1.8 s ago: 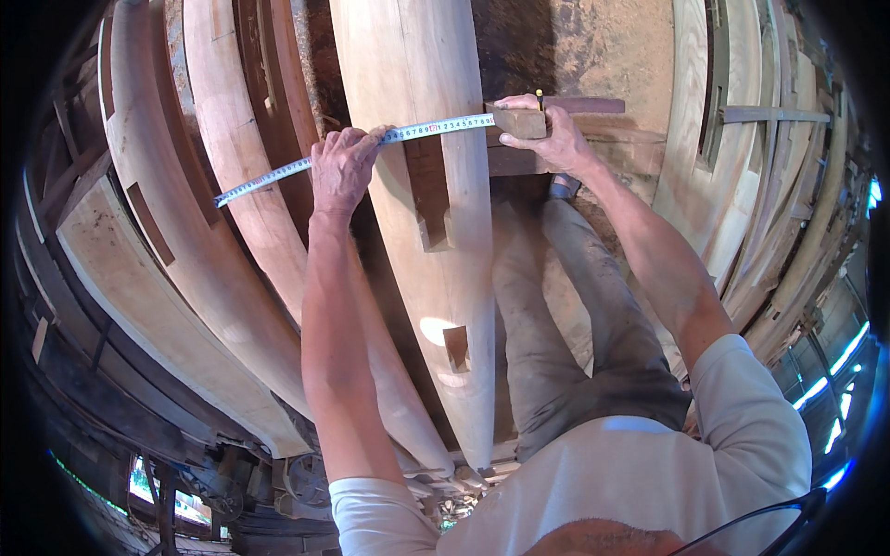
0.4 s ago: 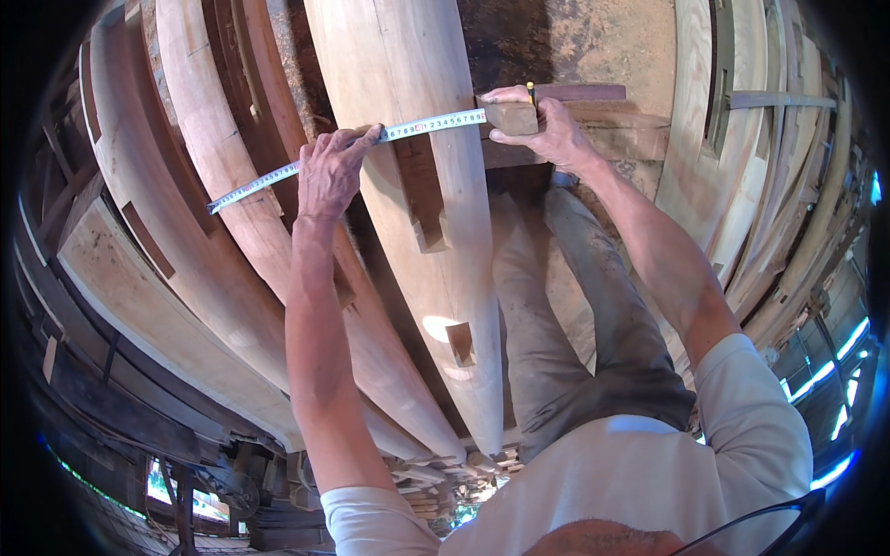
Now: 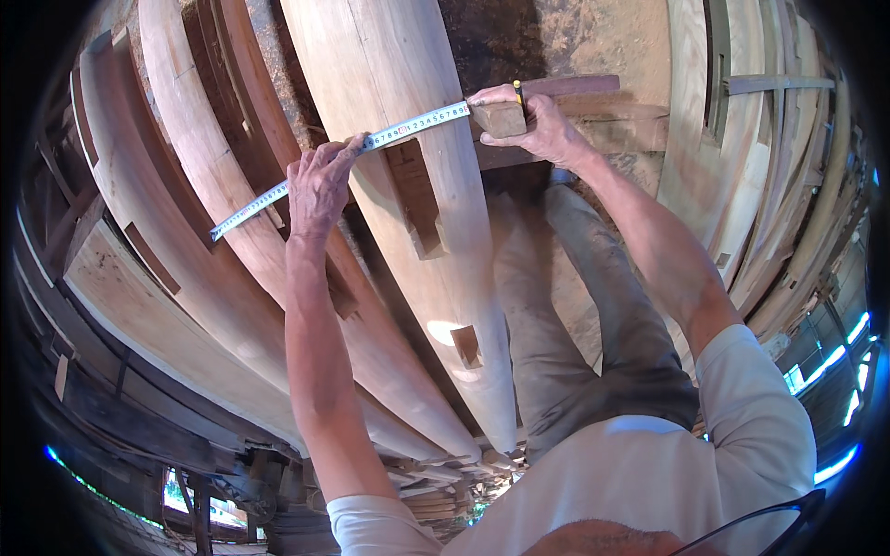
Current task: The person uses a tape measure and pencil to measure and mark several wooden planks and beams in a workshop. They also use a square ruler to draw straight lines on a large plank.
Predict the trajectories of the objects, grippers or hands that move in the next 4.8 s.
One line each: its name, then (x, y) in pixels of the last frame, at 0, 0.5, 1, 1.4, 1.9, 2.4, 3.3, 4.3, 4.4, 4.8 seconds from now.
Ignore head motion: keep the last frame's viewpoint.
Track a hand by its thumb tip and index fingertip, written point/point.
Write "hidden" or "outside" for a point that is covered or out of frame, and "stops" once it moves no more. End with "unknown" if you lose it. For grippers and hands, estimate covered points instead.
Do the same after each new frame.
white measuring tape strip: (331, 160) (332, 156) (474, 145) (465, 146) (450, 137) (454, 145) (329, 170) (335, 163) (334, 161) (321, 269)
wooden try square: (517, 101) (518, 103) (541, 94) (516, 91) (510, 94) (527, 91) (515, 115) (518, 118) (519, 115) (567, 80)
yellow and black pencil: (519, 93) (525, 91) (496, 85) (550, 158) (445, 261) (436, 250) (422, 231) stops
left hand: (349, 159)/(365, 135) (351, 153)/(368, 132) (511, 148)/(480, 97) (498, 137)/(479, 103) (496, 131)/(478, 103) (498, 141)/(492, 108) (360, 161)/(357, 144) (364, 156)/(374, 140) (363, 159)/(374, 143) (357, 253)/(354, 237)
right hand: (485, 140)/(475, 105) (487, 140)/(477, 106) (476, 140)/(468, 110) (529, 147)/(522, 136) (421, 233)/(423, 238) (478, 118)/(479, 86) (462, 130)/(482, 109) (464, 128)/(479, 105) (464, 127)/(479, 105) (519, 78)/(539, 65)

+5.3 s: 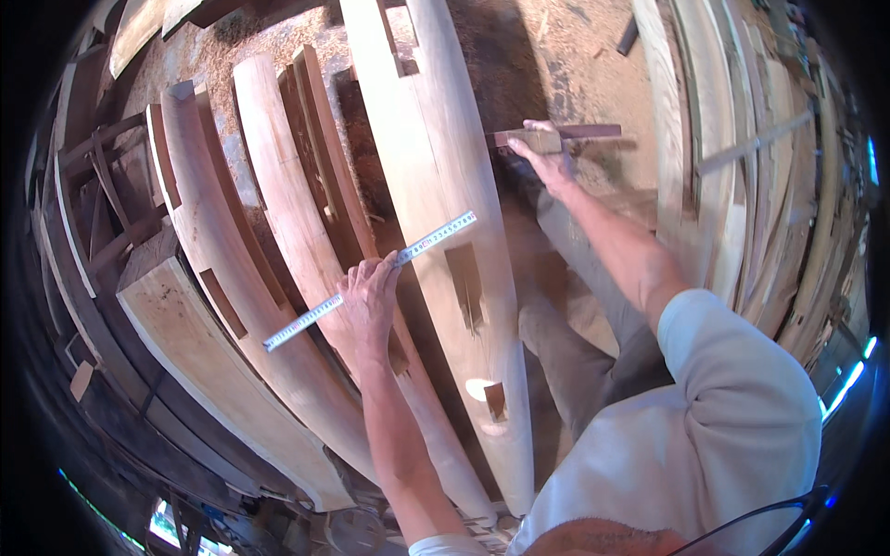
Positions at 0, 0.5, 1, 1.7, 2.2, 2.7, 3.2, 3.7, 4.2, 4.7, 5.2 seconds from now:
white measuring tape strip: (370, 278) (363, 164) (365, 150) (368, 146) (371, 142) (369, 142) (362, 161) (443, 286) (549, 292) (466, 199) (323, 64)
wooden try square: (548, 136) (514, 119) (510, 113) (511, 112) (510, 110) (511, 110) (531, 110) (609, 78) outside (290, 179) (331, 105)
left hand: (395, 270)/(391, 255) (389, 161)/(390, 150) (392, 147)/(396, 135) (398, 143)/(401, 133) (395, 141)/(398, 131) (397, 139)/(400, 131) (388, 153)/(386, 141) (454, 293)/(443, 292) (563, 281)/(545, 280) (312, 209)/(334, 254) (314, 106)/(305, 151)
right hand: (508, 143)/(523, 127) (473, 138)/(490, 118) (473, 127)/(490, 110) (473, 128)/(488, 108) (471, 129)/(487, 108) (471, 128)/(487, 107) (492, 112)/(507, 102) (629, 54)/(641, 70) outside (223, 29)/(237, 54) (321, 38)/(330, 31)

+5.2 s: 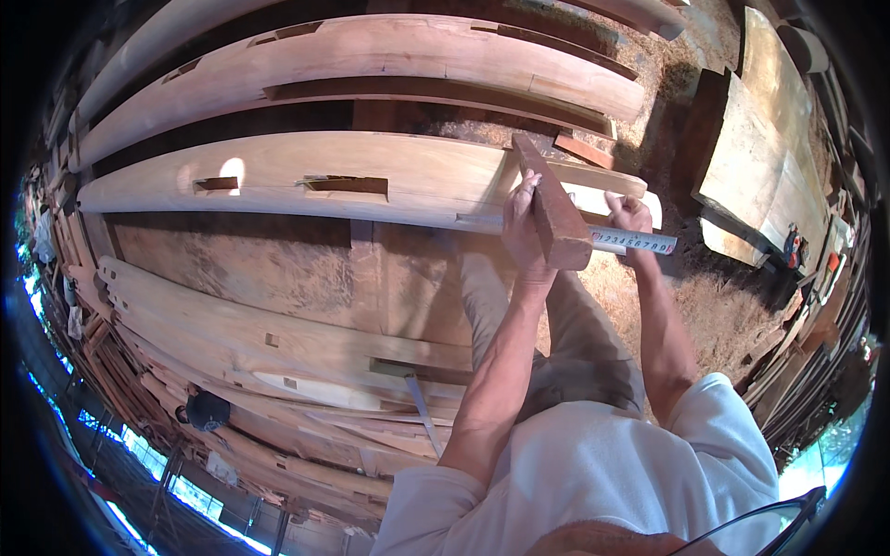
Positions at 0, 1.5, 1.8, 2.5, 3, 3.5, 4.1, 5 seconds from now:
white measuring tape strip: (584, 236) (415, 321) (373, 287) (290, 223) (512, 338) (592, 333) (729, 339) (709, 402)
wooden try square: (556, 195) (694, 195) (706, 173) (712, 148) (712, 148) (712, 148) (712, 148) hidden
yellow and black pencil: (323, 181) (323, 181) (323, 181) hidden hidden (599, 378) hidden hidden
left hand: (564, 200)/(540, 177) (427, 334)/(424, 342) (385, 293)/(382, 303) (291, 190)/(295, 195) (532, 354)/(525, 346) (607, 335)/(597, 321) (730, 341)/(733, 332) (709, 405)/(711, 397)
right hand: (608, 194)/(608, 198) (701, 191)/(702, 177) (718, 179)/(722, 167) (590, 321)/(597, 307) (492, 348)/(496, 324) (625, 435)/(618, 429) (604, 411)/(602, 407) (642, 452)/(637, 449)

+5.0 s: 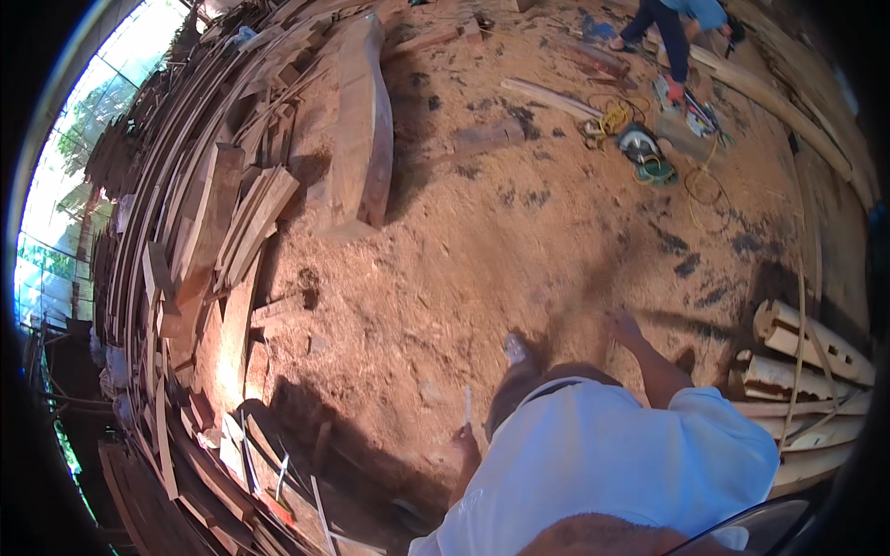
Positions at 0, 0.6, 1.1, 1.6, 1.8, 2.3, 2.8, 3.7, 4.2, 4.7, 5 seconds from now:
white measuring tape strip: (467, 417) (433, 239) (416, 153) (393, 87) (397, 83) (392, 56) (377, 39) (372, 30) stops
yellow and black pencil: hidden hidden (553, 121) hidden hidden hidden (481, 43) (448, 11) (418, 29) (405, 30) (405, 32)
left hand: (469, 422)/(466, 427) (434, 239)/(429, 247) (419, 152)/(415, 159) (394, 88)/(391, 92) (399, 80)/(397, 86) (392, 54)/(393, 59) (377, 37)/(375, 41) (375, 27)/(373, 28) stops
right hand: (602, 323)/(604, 314) (577, 185)/(584, 197) (514, 83)/(520, 85) (492, 71)/(500, 74) (478, 41)/(483, 44) (457, 26)/(463, 28) (443, 12)/(448, 14) (410, 1)/(412, 2) (386, 16)/(386, 18) (379, 19)/(379, 20) (379, 21)/(380, 22)

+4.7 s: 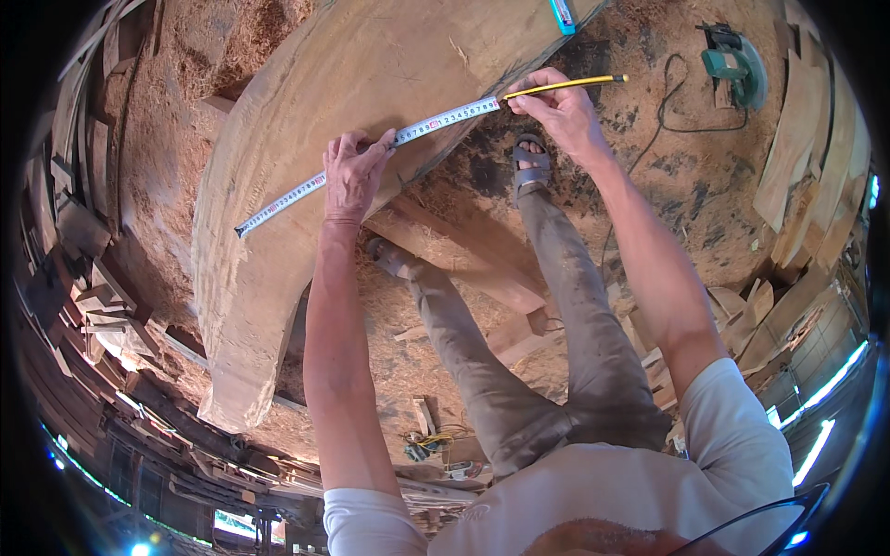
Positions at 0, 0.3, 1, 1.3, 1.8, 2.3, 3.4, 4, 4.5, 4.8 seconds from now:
yellow and black pencil: (563, 85) (559, 83) (557, 69) (557, 69) (553, 67) (555, 68) (554, 70) (550, 73) (538, 76) (563, 95)
right hand: (520, 98)/(516, 91) (514, 91)/(513, 84) (514, 85)/(515, 79) (515, 86)/(515, 81) (511, 87)/(513, 84) (511, 87)/(513, 85) (511, 87)/(512, 84) (504, 91)/(512, 85) (503, 88)/(509, 86) (519, 102)/(523, 100)

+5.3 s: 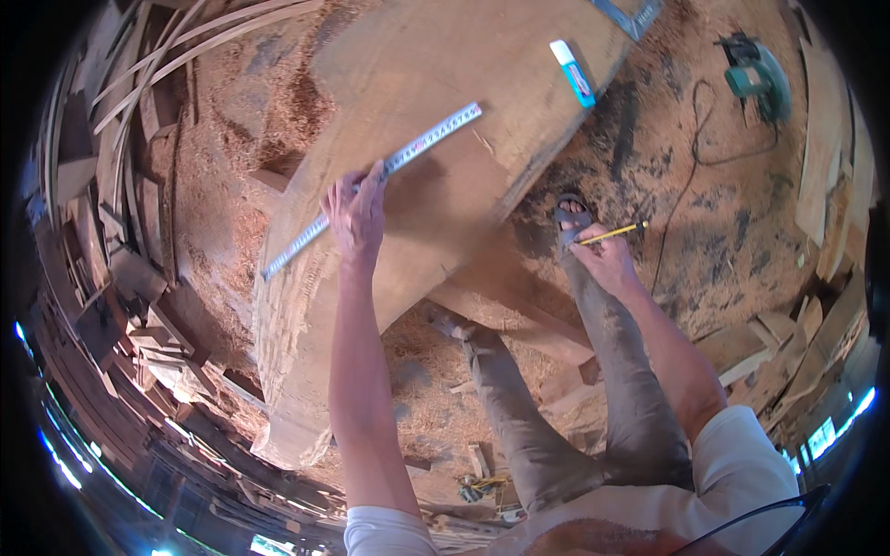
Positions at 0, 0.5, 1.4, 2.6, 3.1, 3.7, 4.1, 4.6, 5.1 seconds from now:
white measuring tape strip: (362, 188) (329, 128) stops
yellow and black pencil: (609, 234) (576, 178) (514, 16) (509, 16) (510, 18) stops
left hand: (383, 183)/(382, 164) (355, 114)/(354, 96) (354, 119)/(358, 98) (354, 125)/(361, 101) (353, 122)/(358, 99) (352, 123)/(358, 99) (342, 120)/(339, 100) stops
right hand: (574, 247)/(578, 241) (526, 195)/(530, 191) (460, 27)/(465, 26) (457, 33)/(461, 32) (455, 36)/(460, 35) (457, 39)/(462, 38) (451, 35)/(457, 33) (449, 37)/(456, 34) (456, 36)/(459, 34)

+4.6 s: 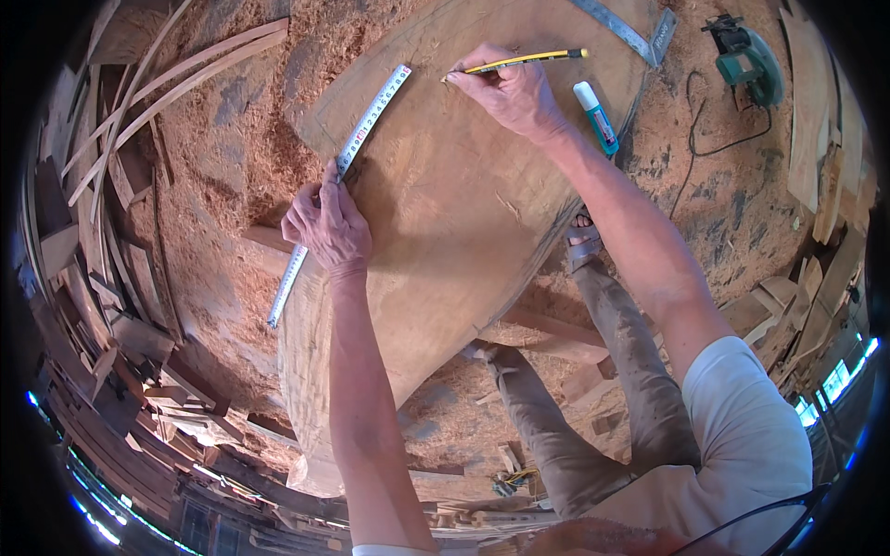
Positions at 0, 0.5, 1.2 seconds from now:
yellow and black pencil: (517, 60) (525, 60) (607, 203)
right hand: (453, 80)/(460, 76) (463, 80)/(464, 76) (557, 221)/(564, 218)

